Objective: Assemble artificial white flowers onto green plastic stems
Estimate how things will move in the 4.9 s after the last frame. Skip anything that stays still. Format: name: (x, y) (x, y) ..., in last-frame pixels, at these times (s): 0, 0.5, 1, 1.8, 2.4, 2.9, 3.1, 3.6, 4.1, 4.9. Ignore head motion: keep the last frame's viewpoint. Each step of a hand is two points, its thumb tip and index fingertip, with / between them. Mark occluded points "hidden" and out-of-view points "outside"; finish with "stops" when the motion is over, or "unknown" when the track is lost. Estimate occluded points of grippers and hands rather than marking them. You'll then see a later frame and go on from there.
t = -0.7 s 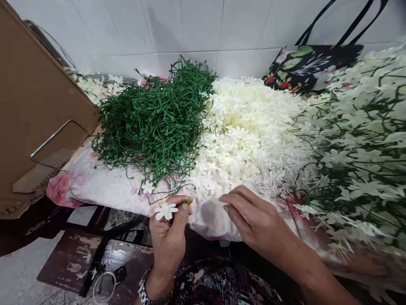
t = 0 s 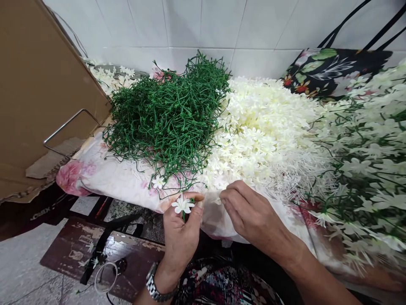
green stem with white flower: (183, 208) (212, 214) (204, 215) (217, 218) (215, 219) (216, 224) (216, 225) (219, 232) (219, 227) (232, 246)
small white flower head: (219, 200) (239, 223) (237, 222) (249, 228) (245, 228) (245, 224) (246, 223) (251, 226) (248, 230) (261, 239)
left hand: (201, 202)/(201, 199) (236, 213)/(231, 220) (232, 216)/(223, 220) (245, 220)/(240, 235) (240, 221)/(240, 229) (238, 222)/(241, 228) (238, 223)/(242, 228) (242, 228)/(249, 228) (245, 226)/(250, 232) (246, 234)/(262, 240)
right hand: (228, 198)/(221, 204) (253, 216)/(246, 220) (270, 221)/(262, 222) (253, 225)/(251, 227) (254, 226)/(248, 222) (254, 225)/(249, 224) (253, 227)/(251, 229) (255, 226)/(254, 227) (251, 230)/(251, 231) (267, 238)/(267, 243)

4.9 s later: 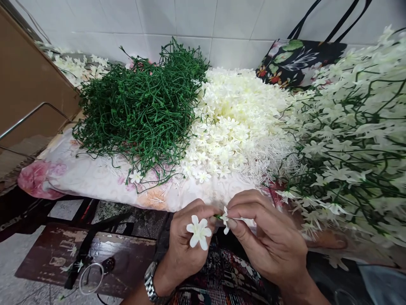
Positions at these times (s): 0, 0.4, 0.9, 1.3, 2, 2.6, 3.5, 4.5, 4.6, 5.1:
green stem with white flower: (201, 230) (212, 222) (216, 214) (219, 215) (220, 213) (213, 221) (224, 218) (213, 208) (214, 211) (220, 215)
small white flower head: (225, 219) (225, 211) (224, 204) (227, 207) (224, 204) (225, 209) (227, 203) (234, 213) (234, 215) (235, 217)
left hand: (215, 217)/(228, 220) (215, 215)/(227, 223) (216, 207)/(226, 218) (217, 212)/(225, 223) (217, 212)/(220, 222) (213, 213)/(223, 221) (212, 214)/(222, 222) (232, 214)/(219, 225) (235, 217)/(220, 228) (237, 215)/(226, 231)
right hand: (232, 217)/(229, 222) (231, 210)/(228, 214) (230, 206)/(227, 210) (231, 207)/(230, 212) (228, 205)/(227, 209) (234, 211)/(232, 209) (231, 203)/(230, 209) (246, 214)/(238, 218) (245, 216)/(238, 221) (244, 215)/(238, 224)

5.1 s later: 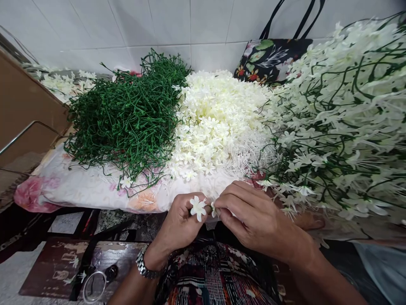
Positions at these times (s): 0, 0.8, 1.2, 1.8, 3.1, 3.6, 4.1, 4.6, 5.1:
green stem with white flower: (200, 208) (200, 204) (193, 203) (199, 219) hidden hidden hidden hidden hidden
small white flower head: hidden hidden hidden hidden hidden hidden (204, 196) (213, 204) (220, 194)
left hand: (214, 207)/(207, 222) (213, 204)/(202, 218) (211, 206)/(204, 215) (204, 210)/(212, 220) (171, 179)/(179, 180) (179, 179)/(185, 188) (194, 193)/(205, 194) (204, 200)/(214, 201) (217, 197)/(222, 195)
right hand: (221, 206)/(217, 215) (217, 205)/(214, 212) (225, 205)/(220, 203) (220, 207)/(215, 214) unknown

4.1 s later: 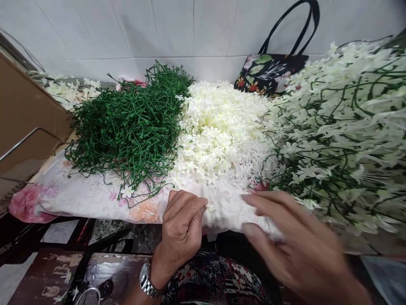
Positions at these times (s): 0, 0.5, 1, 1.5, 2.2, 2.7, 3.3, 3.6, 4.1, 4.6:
small white flower head: (209, 208) (219, 217) (226, 207) hidden hidden hidden hidden hidden hidden hidden
left hand: (199, 205)/(211, 206) (209, 213)/(220, 215) (222, 209)/(228, 207) (204, 191)/(206, 185) (222, 170)/(235, 158) (194, 161)/(200, 169) (198, 184)/(208, 187) (203, 197)/(211, 199) (220, 197)/(226, 205) (230, 200)/(233, 209)
right hand: (249, 234)/(243, 209) (227, 218)/(228, 227) (234, 211)/(235, 219) (241, 191)/(234, 196) (244, 162)/(249, 156) (232, 164)/(223, 168) (245, 177)/(230, 180) (255, 183)/(239, 186) (242, 183)/(237, 190) (239, 201)/(234, 196)

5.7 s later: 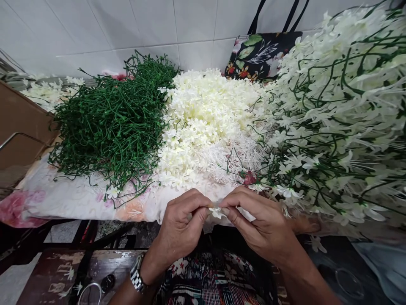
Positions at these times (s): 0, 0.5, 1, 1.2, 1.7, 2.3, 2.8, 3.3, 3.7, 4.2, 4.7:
small white flower head: (216, 213) (212, 214) (206, 218) (203, 220) (202, 221) (206, 207) (208, 206) (211, 206) (214, 207) (208, 216) (207, 223)
forked green plastic stem: hidden hidden hidden hidden hidden (143, 190) (143, 191) (190, 199) (203, 204) (196, 205) (171, 220)
left hand: (206, 205)/(216, 214) (209, 207)/(210, 209) (204, 215)/(206, 216) (201, 216)/(207, 219) (197, 218)/(203, 225) (130, 199)/(139, 200) (136, 205)/(142, 209) (165, 223)/(176, 220) (178, 216)/(188, 210) (187, 205)/(190, 209) (174, 204)/(180, 207)
right hand: (227, 207)/(221, 212) (219, 210)/(216, 217) (213, 214)/(209, 220) (209, 215)/(205, 222) (204, 224)/(196, 217) (208, 211)/(206, 211) (209, 210)/(207, 211) (213, 208)/(210, 210) (213, 209)/(211, 214) (207, 214)/(202, 219) (208, 222)/(204, 227)

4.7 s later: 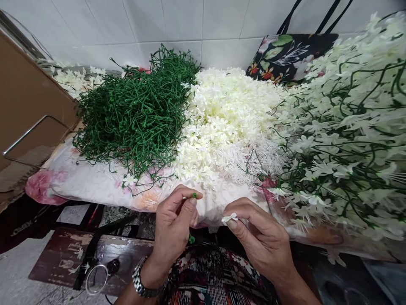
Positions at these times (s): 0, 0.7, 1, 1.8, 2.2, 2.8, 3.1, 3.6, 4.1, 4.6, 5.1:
small white flower head: (229, 219) (226, 222) (223, 215) (221, 208) (223, 212) (224, 215) (223, 214) (217, 211) (213, 205) stops
forked green plastic stem: (193, 212) (216, 224) (217, 218) (216, 211) (218, 215) (214, 215) (214, 215) (213, 214) (210, 209) stops
left hand: (196, 197)/(202, 200) (209, 220)/(225, 228) (208, 215)/(217, 233) (208, 211)/(215, 226) (210, 213)/(220, 223) (210, 212)/(220, 220) (210, 212)/(219, 219) (207, 211)/(217, 220) (204, 207)/(212, 219) (202, 208)/(210, 221) (202, 206)/(210, 215)
right hand: (230, 219)/(226, 222) (230, 221)/(226, 229) (228, 214)/(225, 225) (225, 209)/(222, 218) (228, 214)/(221, 214) (229, 216)/(227, 224) (226, 215)/(223, 223) (224, 212)/(224, 227) (219, 207)/(218, 218) (218, 206)/(215, 219) (215, 205)/(213, 210)

